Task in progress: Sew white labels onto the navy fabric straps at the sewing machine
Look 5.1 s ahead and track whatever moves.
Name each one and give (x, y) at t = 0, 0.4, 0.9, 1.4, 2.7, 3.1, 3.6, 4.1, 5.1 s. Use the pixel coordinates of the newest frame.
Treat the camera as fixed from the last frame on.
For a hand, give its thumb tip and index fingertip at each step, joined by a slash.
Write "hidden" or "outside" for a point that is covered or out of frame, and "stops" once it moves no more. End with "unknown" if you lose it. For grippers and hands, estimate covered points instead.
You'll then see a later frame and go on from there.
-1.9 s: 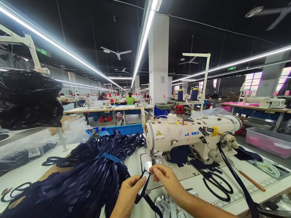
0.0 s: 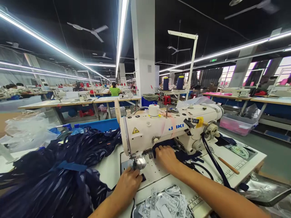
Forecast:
navy fabric strap: (141, 179) (137, 182) (137, 181) (134, 177) (136, 178) (135, 180) (131, 186) (136, 178) (135, 175)
small navy fabric tab: hidden (148, 170) (146, 170) (138, 173) (138, 174) (138, 173) (142, 168) (139, 170) (138, 171)
left hand: (136, 176)/(138, 184) (137, 183)/(134, 191) (135, 182)/(134, 190) (132, 180)/(134, 184) (132, 180)/(132, 185) (130, 191)/(138, 186) (126, 190)/(128, 189) (129, 191)/(138, 183) (133, 185)/(140, 174)
right hand: (158, 154)/(157, 154) (154, 165)/(150, 160) (147, 179)/(150, 179) (141, 173)/(142, 175) (144, 180)/(138, 181) (144, 174)/(137, 177) (145, 182)/(138, 178) (146, 174)/(138, 175) (147, 173)/(139, 172)

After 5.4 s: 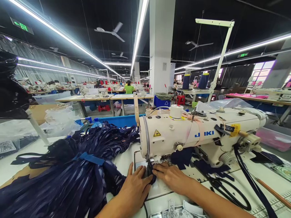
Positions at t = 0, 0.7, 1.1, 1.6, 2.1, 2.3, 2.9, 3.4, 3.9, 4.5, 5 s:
navy fabric strap: (150, 176) (150, 173) (150, 171) (148, 171) (143, 174) (144, 173) (148, 170) stops
small navy fabric tab: (153, 173) (152, 171) (153, 168) (152, 169) (149, 172) (150, 171) (152, 169) (151, 168) (152, 169) (156, 167) (154, 169)
left hand: (149, 186)/(154, 177) (151, 180)/(153, 174) (151, 178)/(153, 172) (141, 179)/(145, 175) (138, 176)/(146, 171) (142, 174)/(148, 173) (141, 181)/(151, 176) (139, 184)/(151, 174) (144, 174)/(148, 168) (143, 171)/(145, 166) (143, 171)/(146, 166)
right hand: (161, 177)/(152, 173) (164, 175)/(151, 169) (163, 173)/(151, 166) (160, 173)/(153, 169) (156, 178)/(150, 173) (157, 176)/(150, 175) (159, 177)/(152, 176) (158, 176)/(152, 174) (157, 174)/(152, 166) (168, 180)/(161, 177) (166, 181)/(159, 183)

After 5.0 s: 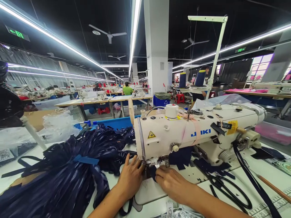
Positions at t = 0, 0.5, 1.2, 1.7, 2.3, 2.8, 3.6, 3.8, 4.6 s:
navy fabric strap: (146, 171) (145, 170) (135, 166) stops
small navy fabric tab: (153, 171) (151, 171) (156, 169) (158, 167) stops
navy fabric strap: hidden hidden outside (124, 217) (146, 201) (154, 203) (151, 197) (151, 197) (153, 194)
white printed label: hidden hidden hidden hidden (174, 195) outside (184, 207) (179, 205) (182, 180)
left hand: (142, 173)/(145, 168) (144, 170)/(146, 165) (127, 187)/(127, 192) unknown
right hand: (165, 183)/(159, 185) (161, 183)/(157, 183) (163, 172)/(160, 173) (166, 175)/(164, 173) (175, 198)/(171, 195) outside (188, 210)/(192, 210) (185, 192)/(185, 198) (188, 177)/(190, 180)

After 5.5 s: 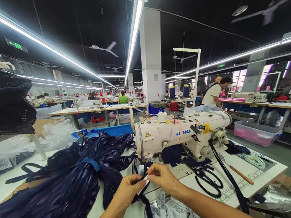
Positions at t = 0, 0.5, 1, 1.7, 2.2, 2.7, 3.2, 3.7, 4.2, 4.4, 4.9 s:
navy fabric strap: (143, 188) (136, 192) (150, 171) (147, 179) (146, 179) (147, 179) (147, 179) (147, 180) (145, 182) (147, 180) (148, 172)
white printed label: (145, 180) (141, 186) hidden hidden hidden hidden hidden hidden hidden hidden hidden
small navy fabric tab: hidden hidden hidden (165, 155) (157, 175) (151, 177) (150, 178) (149, 178) (148, 174) (150, 173) (150, 172)
left hand: (149, 180)/(144, 188) (141, 184)/(136, 192) (149, 171)/(148, 180) (146, 180)/(144, 188) (144, 180)/(144, 188) (144, 180)/(144, 185) (145, 180)/(145, 185) (143, 181)/(145, 186) (143, 185)/(141, 188) (143, 188)/(146, 190) (146, 178)/(151, 181)

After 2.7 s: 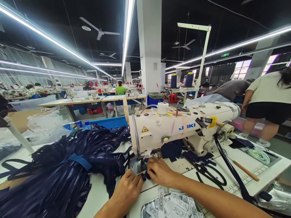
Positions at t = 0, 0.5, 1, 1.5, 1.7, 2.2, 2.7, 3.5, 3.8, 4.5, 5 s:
navy fabric strap: (143, 177) (143, 178) (143, 178) (141, 181) (143, 178) (144, 169) (145, 168) (144, 165) (144, 164) (140, 166) (140, 165)
small navy fabric tab: (148, 174) (146, 175) (146, 175) (144, 171) (146, 170) (147, 169) (147, 167) (148, 165) (148, 163) (144, 164) (144, 164)
left hand: (139, 179)/(140, 184) (141, 179)/(141, 184) (139, 180)/(141, 184) (138, 184)/(137, 187) (138, 187)/(142, 188) (142, 177)/(147, 178) (141, 176)/(147, 178) (143, 172)/(147, 173) (141, 172)/(148, 170) (135, 175)/(145, 170) (133, 178)/(147, 172)
right hand: (150, 172)/(149, 175) (147, 172)/(147, 176) (149, 179)/(142, 178) (151, 184)/(146, 182) (153, 178)/(148, 177) (154, 170)/(145, 167) (154, 170)/(145, 166) (153, 165)/(144, 163) (152, 164)/(144, 163) (150, 172)/(144, 170) (150, 172)/(145, 172)

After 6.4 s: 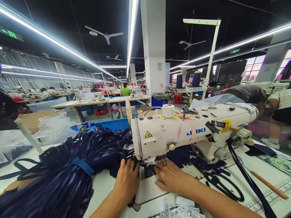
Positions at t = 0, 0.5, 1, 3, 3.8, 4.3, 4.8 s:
tied bundle of navy straps: (71, 173) (71, 173) (71, 173) (15, 217) (74, 171) stops
navy fabric strap: (142, 170) (143, 169) (142, 170) (137, 160) (137, 160) hidden hidden
small navy fabric tab: (151, 170) (152, 170) (151, 171) (157, 167) stops
white printed label: hidden hidden hidden hidden (166, 200) (175, 192) (179, 176)
left hand: (138, 174)/(138, 168) (139, 170)/(140, 166) (138, 167)/(142, 162) outside unknown
right hand: (156, 183)/(155, 171) (163, 183)/(162, 183) (157, 185)/(157, 183) (109, 193)/(113, 172) (169, 190)/(167, 192) (180, 203)/(176, 195) (183, 184)/(188, 184)

